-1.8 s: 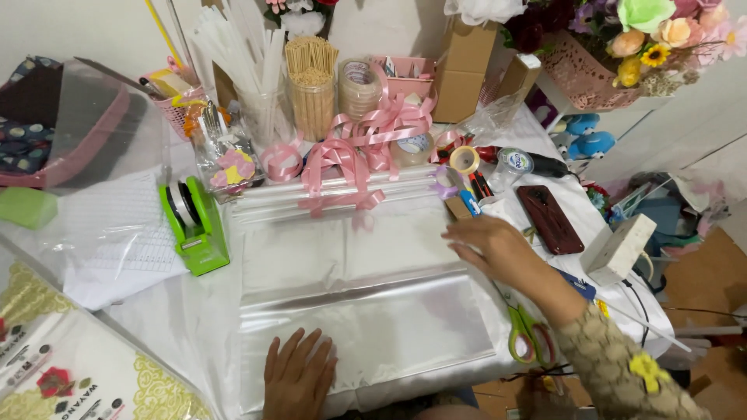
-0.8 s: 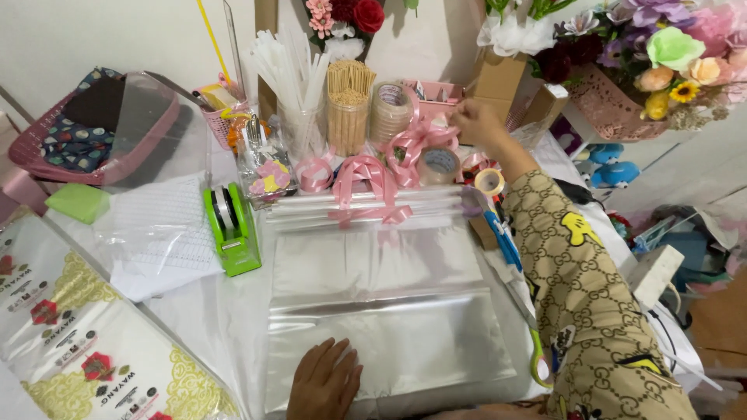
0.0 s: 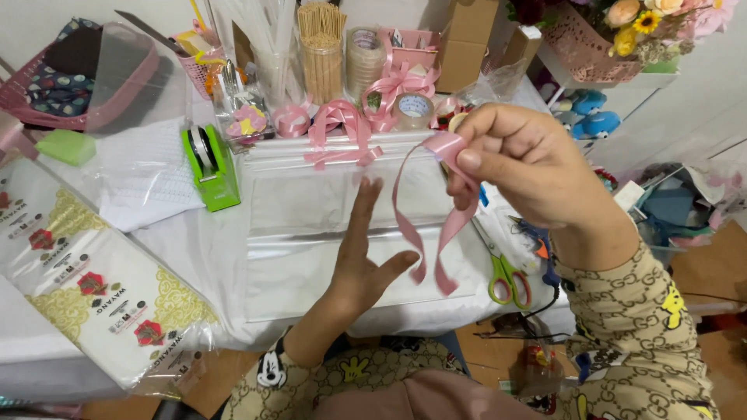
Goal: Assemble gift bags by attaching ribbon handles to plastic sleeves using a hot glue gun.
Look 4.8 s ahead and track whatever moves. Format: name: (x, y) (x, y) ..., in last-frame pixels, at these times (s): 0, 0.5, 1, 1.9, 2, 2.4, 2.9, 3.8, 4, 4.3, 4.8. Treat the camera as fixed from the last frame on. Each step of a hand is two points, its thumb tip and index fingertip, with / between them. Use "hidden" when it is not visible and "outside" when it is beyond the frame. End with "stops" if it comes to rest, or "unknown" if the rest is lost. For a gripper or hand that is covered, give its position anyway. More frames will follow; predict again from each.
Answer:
pink satin ribbon strip: (441, 149) (386, 170) (325, 237) (318, 255) (318, 257) (362, 270) (399, 255) (329, 232) (334, 238) (344, 252) (339, 258)
left hand: (413, 249)/(367, 182) (386, 209)/(408, 195) (340, 202)/(333, 181) (289, 226)/(289, 209) (287, 229)/(284, 208) (332, 238)/(329, 198) (385, 233)/(404, 204) (274, 171)/(280, 178) (278, 189)/(279, 188) (287, 235)/(286, 222) (297, 268)/(289, 243)
right hand: (464, 154)/(454, 152) (403, 149)/(397, 113) (390, 232)/(383, 206) (350, 304)/(351, 296) (340, 304)/(342, 299) (344, 307)/(340, 307) (361, 285)/(359, 296) (388, 289)/(389, 294) (397, 283)/(397, 288) (418, 272)/(414, 266) (412, 273)/(405, 267)

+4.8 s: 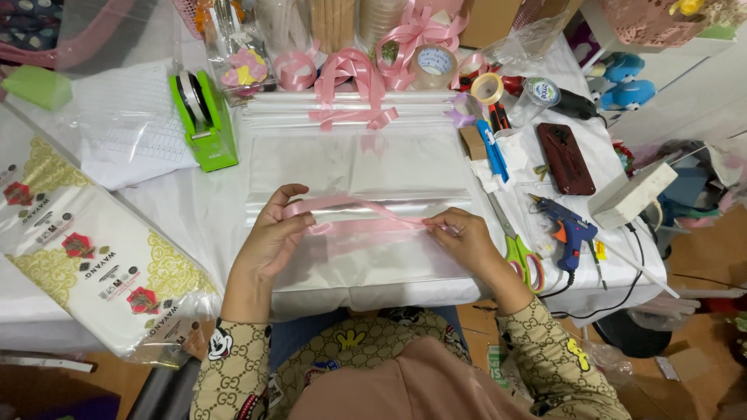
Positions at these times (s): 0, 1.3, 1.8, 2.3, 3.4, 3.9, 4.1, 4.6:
pink satin ribbon strip: (356, 212) (334, 230) (340, 255) (375, 243) (379, 211) (386, 202) stops
left hand: (314, 220)/(305, 193) (266, 197)/(276, 188) (307, 199)/(314, 190) (393, 183)/(395, 178) (400, 239)/(399, 248) (416, 240)/(416, 234) (410, 232)/(409, 229) (390, 226)/(390, 224)
right hand: (429, 231)/(423, 225) (393, 226)/(385, 233) (353, 278)/(353, 281) (362, 254)/(362, 259) (402, 207)/(401, 210) stops

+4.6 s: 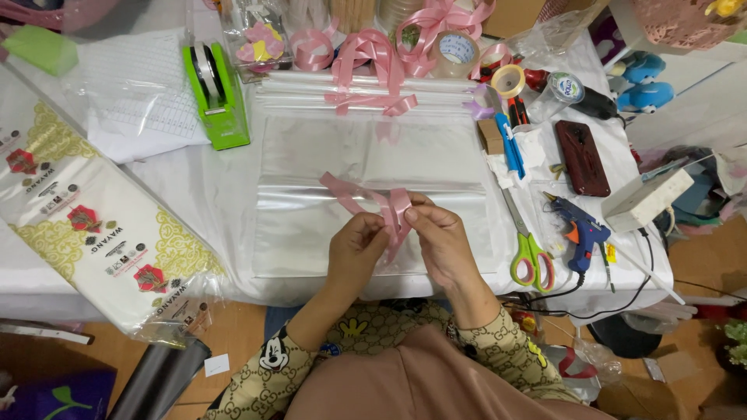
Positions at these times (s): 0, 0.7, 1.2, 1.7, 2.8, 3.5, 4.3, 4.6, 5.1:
pink satin ribbon strip: (379, 205) (372, 198) (371, 198) (374, 212) (398, 257) (384, 262) (391, 265) (402, 295) (443, 258)
left hand: (387, 230)/(387, 228) (384, 228)/(384, 215) (389, 234)/(393, 212) (391, 249)/(387, 221) (346, 334)/(377, 313) (323, 324)/(355, 300) (317, 319)/(339, 319) (378, 312)/(377, 246) (431, 270)/(435, 283)
right hand: (404, 212)/(400, 213) (382, 209)/(391, 180) (382, 213)/(392, 189) (405, 209)/(407, 175) (444, 177)/(437, 144) (464, 191)/(446, 188) (475, 205)/(469, 180) (457, 258)/(450, 238) (454, 259)/(446, 242)

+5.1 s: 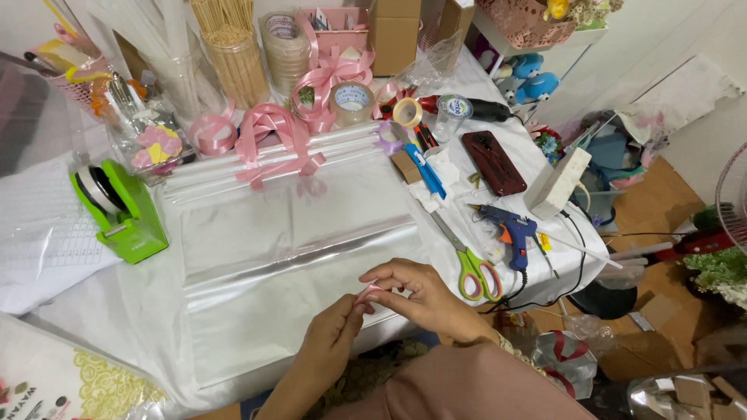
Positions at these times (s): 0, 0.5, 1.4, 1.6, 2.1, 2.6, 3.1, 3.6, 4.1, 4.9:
pink satin ribbon strip: (366, 293) (331, 286) (291, 279) (303, 281) (317, 287) (316, 286) (341, 297) (344, 305) (337, 302) (289, 356)
blue utility knife: (424, 169) (422, 163) (415, 267) (400, 305) (396, 303) (398, 305) (386, 310) (375, 313) (383, 315) (439, 176)
left hand: (361, 307)/(371, 317) (329, 296)/(345, 308) (288, 280)/(311, 287) (300, 285)/(321, 293) (311, 293)/(333, 302) (311, 291)/(331, 300) (333, 304)/(350, 319) (342, 309)/(354, 326) (328, 305)/(339, 327) (277, 297)/(289, 308)
right hand: (371, 293)/(361, 279) (430, 181)/(426, 156) (426, 277)/(406, 269) (415, 311)/(389, 308) (410, 311)/(384, 309) (411, 313)/(388, 315) (401, 316)/(379, 322) (382, 319)/(375, 330) (395, 317)/(380, 321) (447, 194)/(448, 171)

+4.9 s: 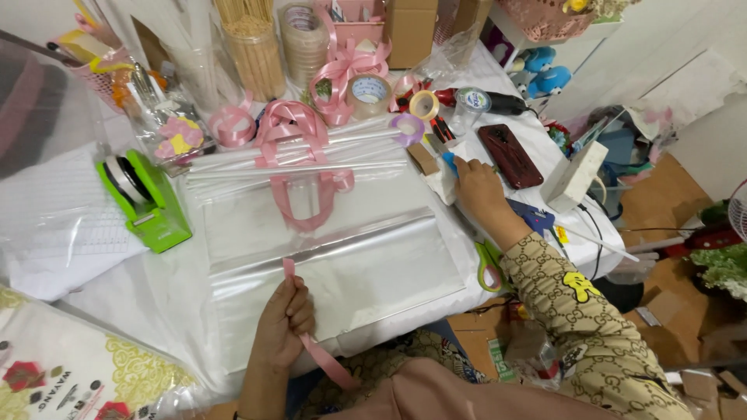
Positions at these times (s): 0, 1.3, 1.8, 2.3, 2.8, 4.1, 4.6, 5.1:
pink satin ribbon strip: (303, 333) (312, 282) (312, 279) (307, 311) (345, 296) (316, 323) (299, 329) (343, 326)
pink satin ribbon piece: hidden hidden hidden hidden hidden (439, 176) (402, 144) (414, 137)
blue utility knife: (448, 161) hidden hidden (451, 186) stops
looped pink ribbon bunch: (298, 161) (285, 120) (284, 118) (284, 124) stops
left hand: (291, 276)/(303, 286) (310, 277)/(320, 291) (310, 272)/(319, 286) (300, 271)/(315, 283) (335, 283)/(357, 293) (282, 291)/(304, 265) (273, 302)/(298, 275) (331, 331)/(380, 320)
right hand: (456, 179)/(458, 157) (323, 123)/(323, 119) (324, 111)/(319, 86) (393, 254)/(383, 246) (364, 342)/(349, 330) (452, 154)/(444, 150) (413, 153)/(405, 141) (382, 335)/(363, 344)

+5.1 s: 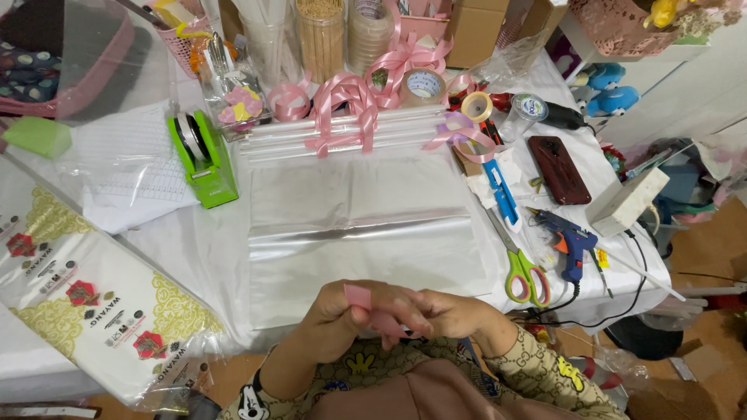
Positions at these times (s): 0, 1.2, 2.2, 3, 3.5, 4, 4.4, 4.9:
pink satin ribbon strip: (371, 313) (413, 262) (415, 250) (395, 258) (393, 266) (395, 264) stops
left hand: (363, 312)/(411, 313) (394, 273)/(406, 258) (386, 279)/(402, 276) (378, 273)/(371, 253) (370, 282)/(394, 262) (377, 284)/(392, 259) (382, 284)/(390, 262) (389, 279)/(389, 261)
right hand: (407, 330)/(385, 335) (422, 266)/(418, 258) (436, 261)/(435, 256) (413, 249)/(414, 252) (395, 245)/(388, 250) (399, 251)/(388, 243) (407, 294)/(397, 288) (403, 294)/(394, 281)

